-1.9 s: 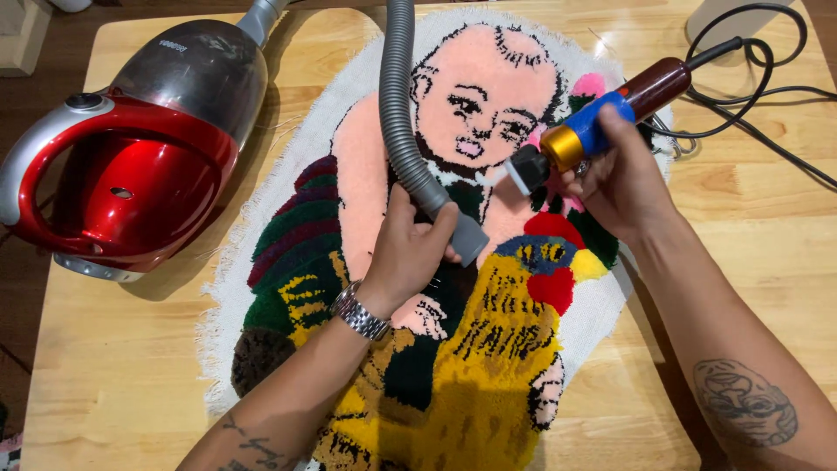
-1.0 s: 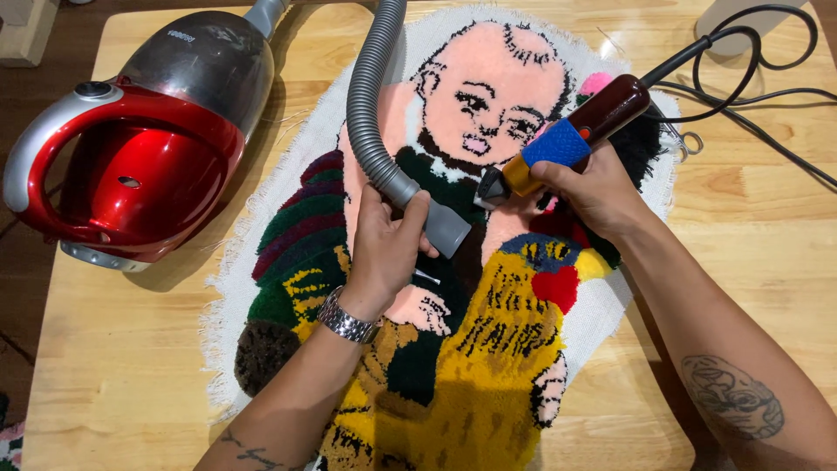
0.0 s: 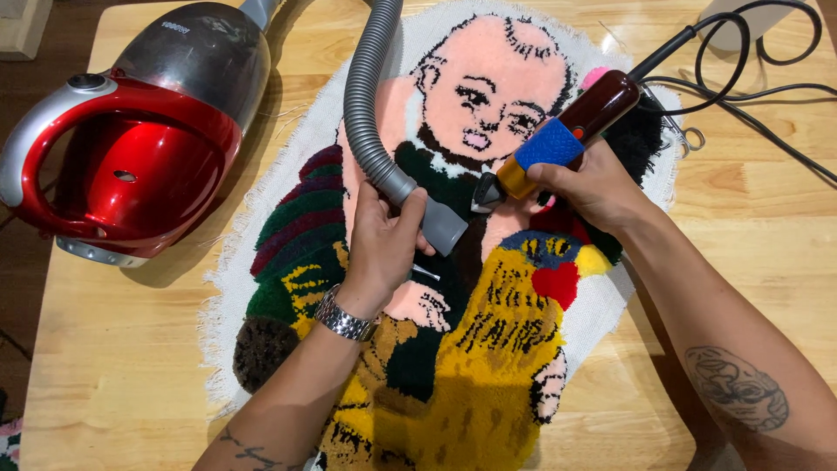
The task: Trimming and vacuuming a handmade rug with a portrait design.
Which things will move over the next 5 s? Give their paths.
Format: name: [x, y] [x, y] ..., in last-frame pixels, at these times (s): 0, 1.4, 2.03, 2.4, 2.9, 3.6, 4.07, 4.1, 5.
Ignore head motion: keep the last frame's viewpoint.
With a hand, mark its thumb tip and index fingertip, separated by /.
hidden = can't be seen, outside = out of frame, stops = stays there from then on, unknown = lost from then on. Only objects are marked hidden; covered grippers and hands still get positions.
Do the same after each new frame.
electric trimmer with blue grip: [556, 143] [540, 148] [540, 148] [537, 152] [543, 150] [555, 142] [612, 116] stops
gray ribbed vacuum hose with nozzle: [365, 141] [357, 145] [356, 143] [353, 146] [349, 147] [356, 145] [408, 138] [406, 142] [410, 122]
left hand: [417, 191]/[401, 180] [408, 194]/[396, 184] [408, 195]/[396, 184] [403, 194]/[390, 186] [401, 194]/[387, 188] [406, 192]/[394, 186] [460, 187]/[440, 176] [458, 192]/[438, 179] [467, 171]/[443, 143]
right hand: [526, 172]/[531, 158] [521, 176]/[523, 163] [519, 177]/[521, 165] [519, 183]/[522, 175] [523, 175]/[525, 167] [536, 161]/[547, 154] [602, 111]/[600, 128] [603, 110]/[601, 128] [598, 121]/[603, 132]

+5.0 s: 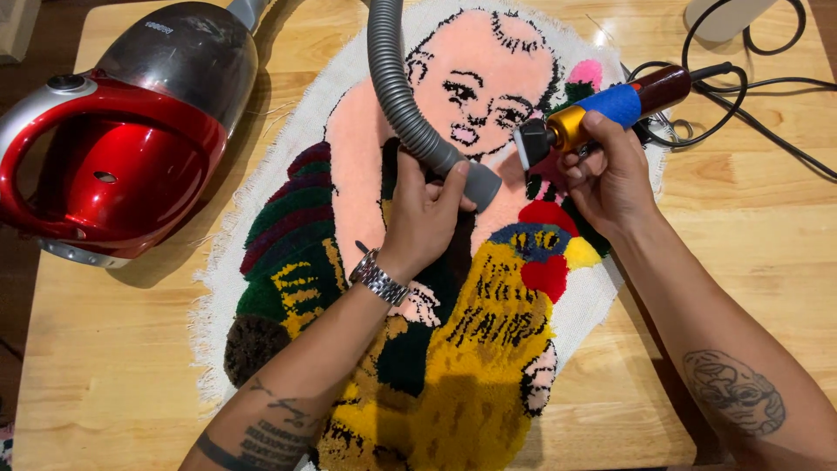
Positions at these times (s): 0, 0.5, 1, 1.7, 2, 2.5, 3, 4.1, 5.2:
electric trimmer with blue grip: [604, 113] [567, 125] [538, 126] [521, 134] [516, 136] [504, 145] [505, 144] [607, 108] [633, 112]
gray ribbed vacuum hose with nozzle: [403, 115] [364, 136] [376, 126] [377, 126] [375, 127] [376, 129] [376, 130] [405, 142] [470, 96]
left hand: [460, 164]/[437, 136] [417, 184]/[399, 166] [424, 170]/[408, 160] [422, 168]/[409, 158] [424, 169]/[408, 159] [422, 171]/[408, 159] [423, 171]/[406, 160] [444, 198]/[433, 176] [486, 161]/[483, 142]
right hand: [592, 114]/[597, 125] [530, 130]/[551, 123] [496, 157]/[516, 123] [487, 163]/[502, 133] [479, 168]/[494, 132] [477, 173]/[488, 140] [476, 172]/[488, 135] [603, 104]/[560, 119] [639, 101]/[615, 104]

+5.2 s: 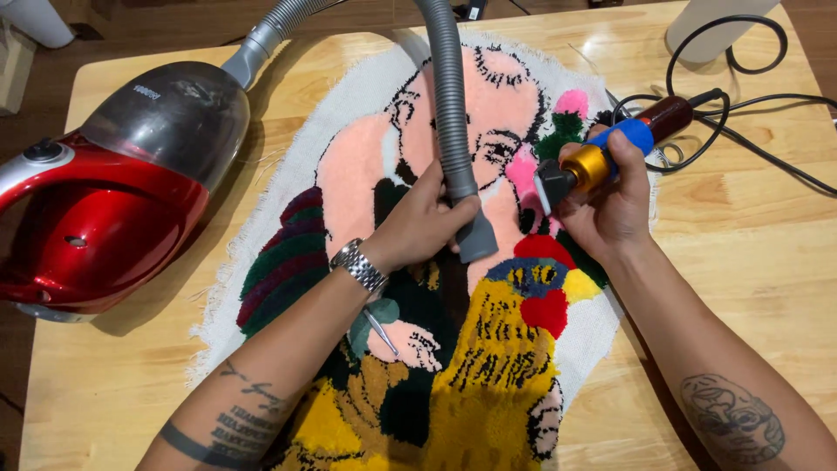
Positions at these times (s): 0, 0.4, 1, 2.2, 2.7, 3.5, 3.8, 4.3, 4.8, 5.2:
electric trimmer with blue grip: [616, 148] [632, 150] [637, 146] [584, 141] [548, 140] [535, 147] [538, 145] [523, 156] [526, 156] [515, 168]
gray ribbed vacuum hose with nozzle: [454, 137] [440, 109] [459, 109] [399, 135] [391, 142] [383, 137] stops
left hand: [473, 201]/[469, 180] [468, 161]/[459, 150] [491, 155]/[479, 147] [428, 184]/[420, 176] [427, 183]/[416, 177] [421, 175]/[410, 171] stops
right hand: [621, 138]/[599, 139] [641, 131]/[611, 134] [639, 133]/[616, 143] [547, 148]/[566, 150] [502, 160]/[528, 146] [498, 170]/[520, 153] [502, 167]/[523, 151] [485, 186]/[506, 157] [488, 186]/[508, 159] [478, 200]/[492, 169]

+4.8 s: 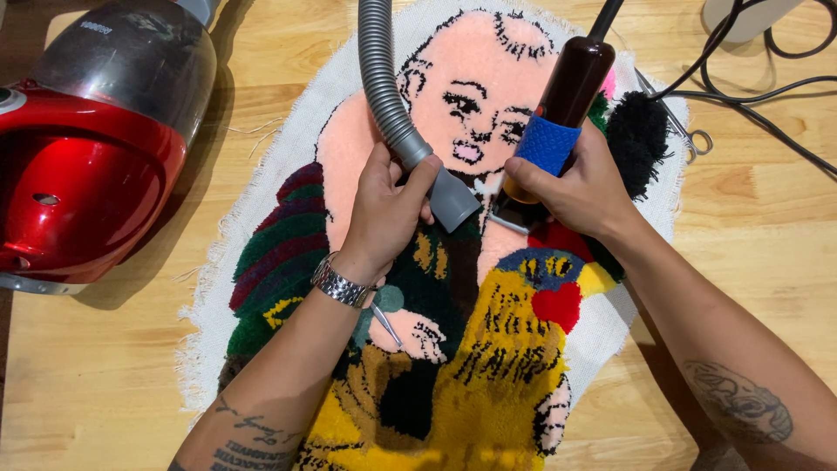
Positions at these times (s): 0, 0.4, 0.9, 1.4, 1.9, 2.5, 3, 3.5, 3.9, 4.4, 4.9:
electric trimmer with blue grip: [551, 137] [538, 152] [544, 148] [534, 162] [538, 164] [543, 161] [528, 176] [532, 184] [631, 135] [635, 148] [622, 168]
gray ribbed vacuum hose with nozzle: [388, 114] [388, 115] [390, 116] [390, 117] [391, 116] [389, 118] [389, 118] [390, 121] [437, 154] [460, 138] [431, 100]
left hand: [431, 158]/[419, 153] [432, 159]/[419, 154] [434, 157]/[420, 154] [432, 159]/[418, 156] [431, 159]/[419, 154] [430, 163]/[420, 158] [429, 162]/[419, 157] [429, 165]/[420, 160] [466, 222]/[462, 192] [484, 203]/[488, 164] [456, 160]/[452, 135]
right hand: [507, 170]/[530, 140] [496, 185]/[512, 151] [504, 180]/[521, 144] [497, 200]/[509, 162] [498, 201]/[509, 167] [504, 197]/[514, 163] [491, 217]/[497, 178] [495, 230]/[500, 191] [629, 129]/[616, 126] [646, 128]/[631, 133] [664, 115]/[623, 152]

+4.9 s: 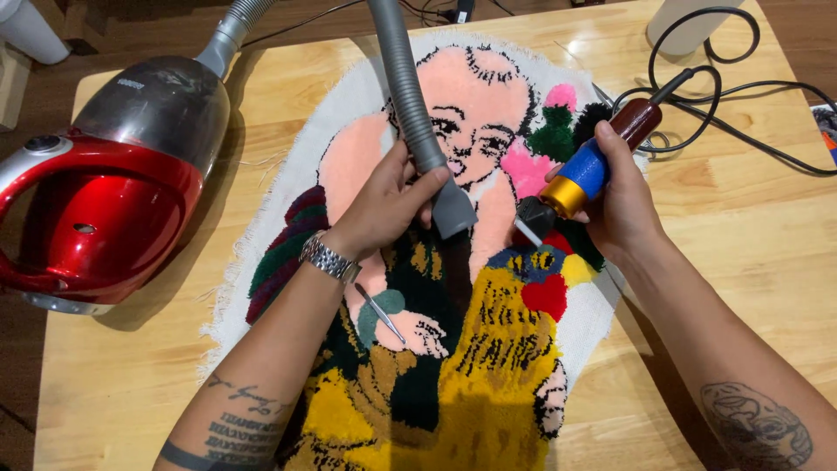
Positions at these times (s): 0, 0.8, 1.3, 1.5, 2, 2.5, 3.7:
electric trimmer with blue grip: [587, 169] [531, 182] [528, 183] [542, 181] [527, 193] [523, 189] [593, 156]
gray ribbed vacuum hose with nozzle: [415, 120] [358, 123] [367, 129] [370, 130] [366, 131] [366, 130] [391, 114]
left hand: [440, 170]/[436, 150] [387, 171]/[382, 163] [393, 177]/[387, 169] [396, 176]/[392, 169] [395, 174]/[390, 169] [393, 175]/[389, 170] [431, 159]/[377, 101]
right hand: [615, 120]/[588, 155] [501, 172]/[525, 170] [509, 167]/[526, 169] [520, 168]/[539, 170] [502, 181]/[524, 182] [496, 178]/[520, 176] [611, 128]/[601, 139]

